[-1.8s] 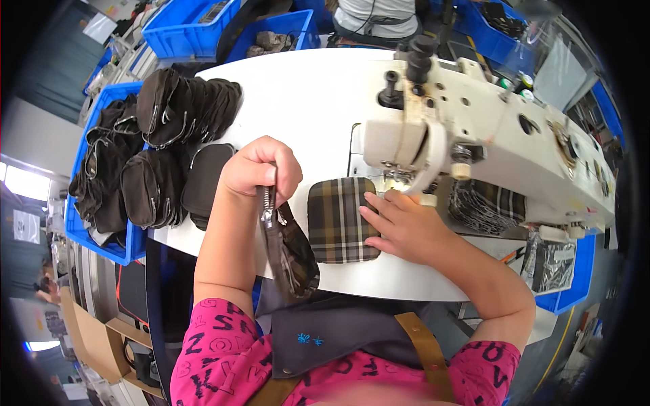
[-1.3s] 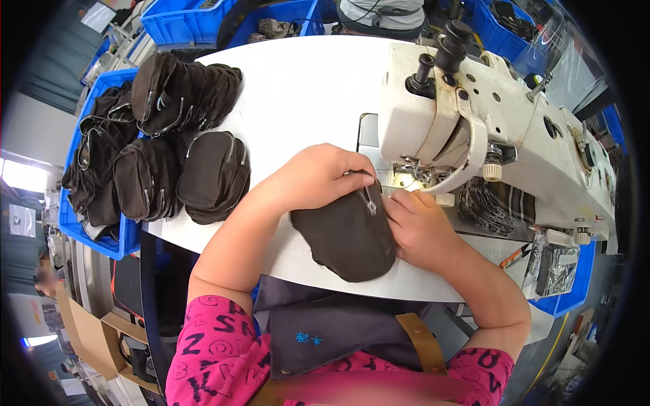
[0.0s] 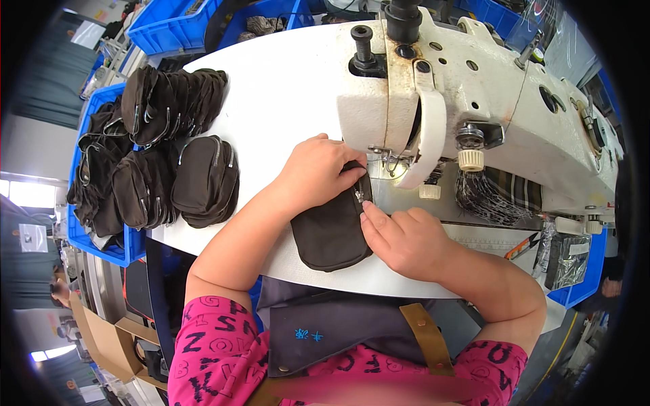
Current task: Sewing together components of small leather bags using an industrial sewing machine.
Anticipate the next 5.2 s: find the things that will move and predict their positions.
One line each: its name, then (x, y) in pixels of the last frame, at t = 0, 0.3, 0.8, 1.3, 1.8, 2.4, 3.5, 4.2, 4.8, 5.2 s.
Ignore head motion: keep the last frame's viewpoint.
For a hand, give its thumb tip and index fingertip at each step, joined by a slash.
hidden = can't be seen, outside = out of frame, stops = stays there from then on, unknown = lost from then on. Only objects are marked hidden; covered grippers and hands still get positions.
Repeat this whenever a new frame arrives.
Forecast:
dark brown zippered pouch piece: (331, 218) (331, 218) (334, 218) (343, 187) (345, 181) (338, 152) (337, 155) (335, 146) stops
left hand: (357, 171)/(355, 167) (358, 172)/(359, 165) (357, 168)/(351, 161) (375, 141)/(385, 128) (361, 129)/(360, 114) (356, 179)/(356, 172) (359, 204)/(376, 188) (366, 192)/(377, 175) (367, 185)/(376, 163) (363, 187)/(374, 167)
right hand: (384, 235)/(371, 219) (381, 230)/(374, 218) (382, 235)/(375, 218) (390, 212)/(383, 192) (385, 212)/(385, 182) (379, 209)/(386, 175) (388, 224)/(386, 207) (387, 219)/(384, 195) (387, 211)/(384, 186) (383, 212)/(382, 186)

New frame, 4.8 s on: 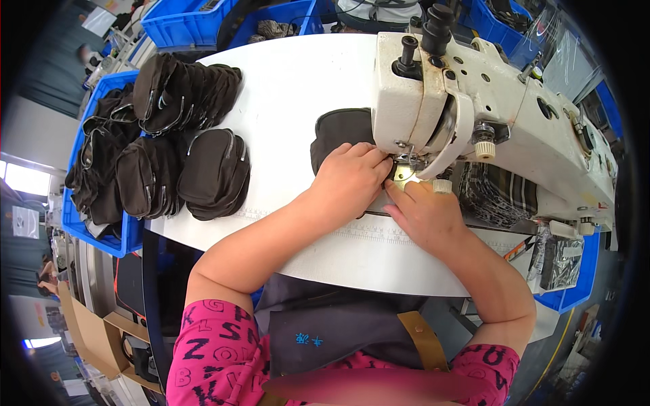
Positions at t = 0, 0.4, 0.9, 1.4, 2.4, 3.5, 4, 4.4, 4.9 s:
left hand: (375, 187)/(384, 166) (370, 189)/(383, 170) (371, 187)/(380, 169) (374, 172)/(367, 162) (384, 172)/(382, 163) (377, 173)/(381, 166) (375, 178)/(382, 170) stops
right hand: (391, 213)/(390, 189) (388, 214)/(389, 188) (392, 211)/(389, 187) (393, 189)/(396, 178) (395, 176)/(398, 176) (401, 185)/(400, 180) (397, 210)/(387, 187) stops

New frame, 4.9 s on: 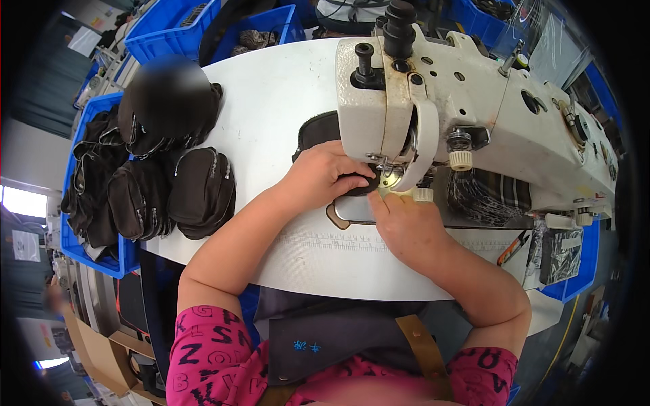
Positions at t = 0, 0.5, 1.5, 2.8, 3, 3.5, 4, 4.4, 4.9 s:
dark brown zippered pouch piece: (325, 142) (327, 144) (325, 142) (320, 145) (319, 145) (320, 173) (317, 169) (318, 171) (323, 175)
left hand: (362, 188)/(368, 177) (365, 186)/(368, 177) (360, 178)/(366, 171) (363, 170)/(368, 162) (362, 169)/(366, 163) (354, 226)/(360, 186) (340, 220)/(367, 184) (351, 220)/(369, 182) (357, 220)/(368, 179)
right hand: (388, 219)/(376, 193) (388, 219)/(377, 194) (390, 210)/(373, 192) (392, 206)/(376, 186) (392, 206)/(376, 185) (400, 213)/(382, 195) (393, 223)/(376, 204) (391, 216)/(381, 201) (395, 208)/(384, 195)

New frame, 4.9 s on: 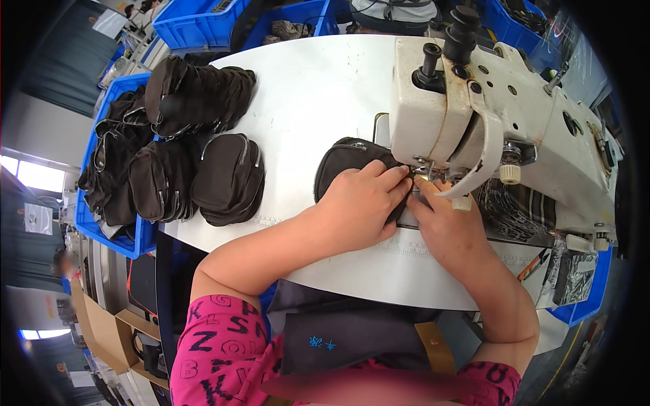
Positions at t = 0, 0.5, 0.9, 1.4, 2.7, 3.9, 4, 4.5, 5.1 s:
dark brown zippered pouch piece: (355, 173) (354, 167) (354, 168) (358, 172) (365, 156) stops
left hand: (386, 221)/(401, 181) (384, 211)/(402, 195) (385, 213)/(393, 203) (388, 216)/(401, 201) (384, 183)/(395, 167) (406, 192)/(415, 172) (410, 189)/(410, 170) (406, 188)/(412, 178) (399, 197)/(407, 180)
right hand: (425, 213)/(415, 198) (414, 235)/(399, 214) (414, 238)/(398, 212) (417, 239)/(402, 218) (399, 194)/(416, 193) (424, 189)/(426, 189) (424, 191)/(424, 188) (426, 194)/(429, 197) (413, 194)/(423, 195)

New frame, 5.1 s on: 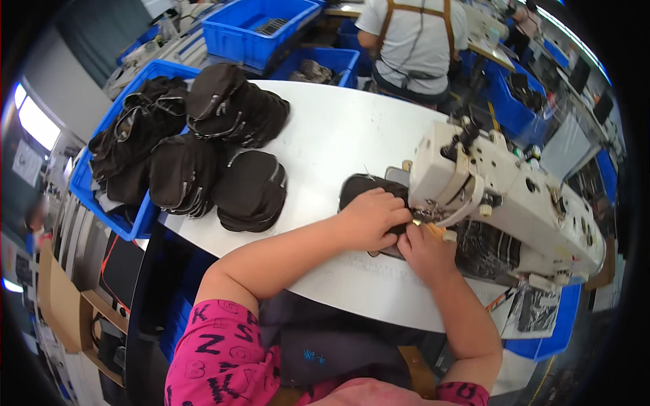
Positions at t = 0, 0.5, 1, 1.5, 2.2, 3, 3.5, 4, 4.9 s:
left hand: (393, 235)/(402, 221) (394, 229)/(400, 222) (389, 236)/(394, 230) (391, 235)/(394, 229) (394, 228)/(396, 222) (390, 228)/(395, 222) (394, 222)/(397, 215) stops
right hand: (403, 235)/(412, 236) (408, 242)/(410, 242) (399, 263)/(399, 253) (401, 266)/(396, 246) (404, 257)/(398, 239) (403, 261)/(395, 241) (404, 251)/(395, 234) (402, 256)/(390, 233) (401, 256)/(389, 232)

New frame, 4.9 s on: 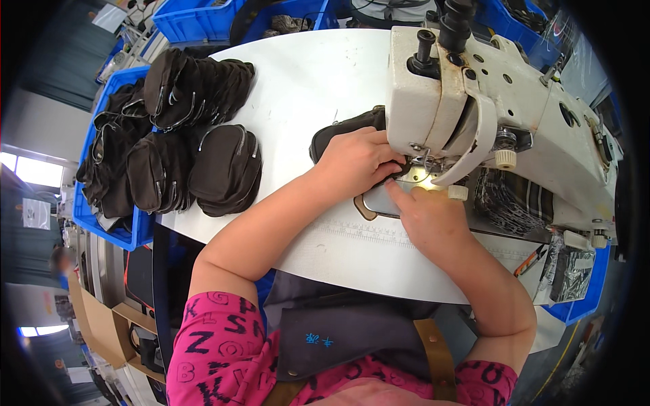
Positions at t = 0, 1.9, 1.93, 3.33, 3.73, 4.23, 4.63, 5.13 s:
dark brown zippered pouch piece: (350, 144) (363, 181) (363, 181) (370, 189) (368, 183) (369, 178) stops
left hand: (392, 171)/(397, 164) (391, 185)/(400, 169) (390, 185)/(400, 168) (399, 190)/(400, 166) (391, 225)/(398, 182) (375, 205)/(395, 189) (376, 207)/(399, 195) (383, 208)/(403, 193)
right hand: (410, 212)/(391, 184) (407, 225)/(402, 200) (408, 225)/(402, 200) (419, 214)/(411, 198) (418, 221)/(411, 202) (417, 226)/(406, 204) (415, 230)/(402, 210) (420, 230)/(407, 210)

